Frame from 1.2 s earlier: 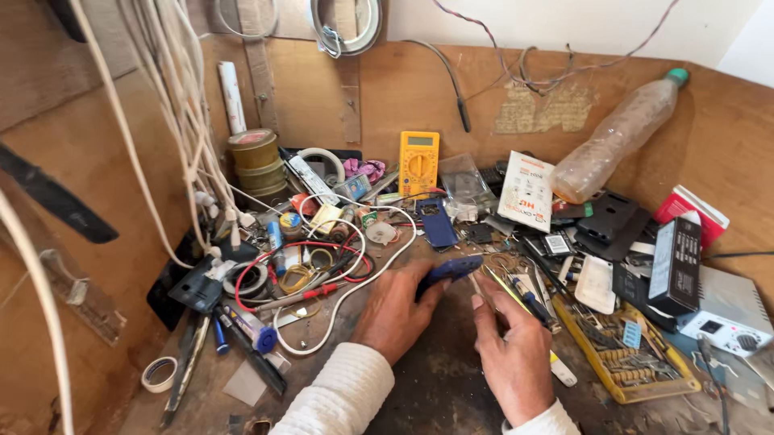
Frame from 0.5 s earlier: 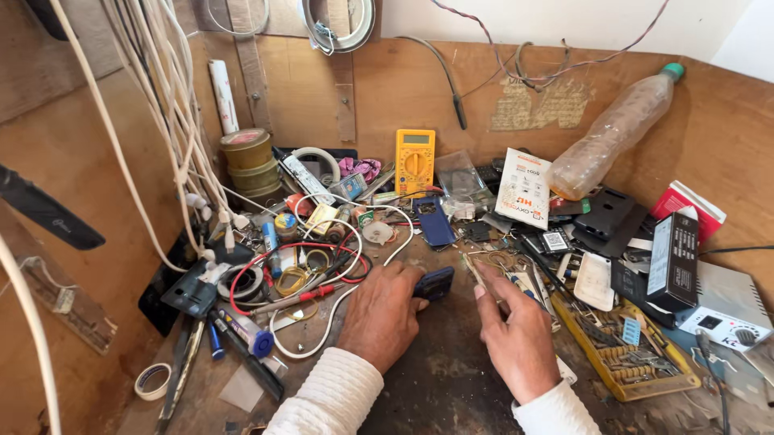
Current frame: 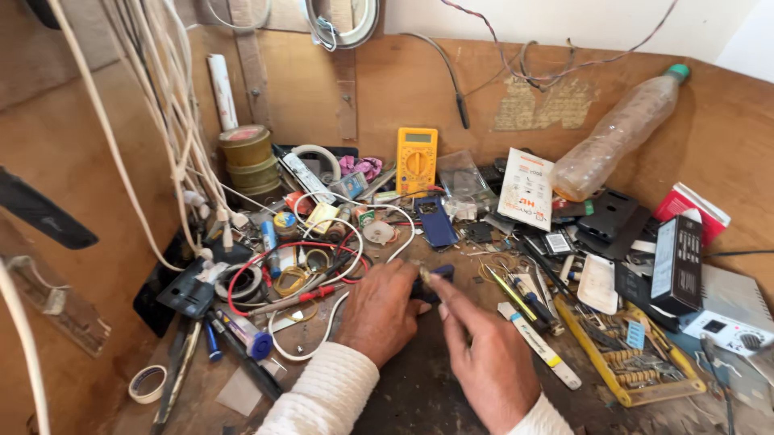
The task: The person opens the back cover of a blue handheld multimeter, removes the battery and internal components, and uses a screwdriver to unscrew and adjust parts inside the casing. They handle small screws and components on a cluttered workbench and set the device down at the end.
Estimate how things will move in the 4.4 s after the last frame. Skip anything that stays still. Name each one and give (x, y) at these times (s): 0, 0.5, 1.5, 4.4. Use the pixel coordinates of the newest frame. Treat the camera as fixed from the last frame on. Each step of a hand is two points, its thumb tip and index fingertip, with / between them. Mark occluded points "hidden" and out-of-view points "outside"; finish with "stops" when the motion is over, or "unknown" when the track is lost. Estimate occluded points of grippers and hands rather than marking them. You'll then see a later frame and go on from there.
dark blue handheld device: (431, 280) (426, 280) (427, 280) (389, 306)
left hand: (420, 304)/(414, 280) (422, 308)/(414, 278) (423, 304)/(412, 277) (442, 280)/(426, 235)

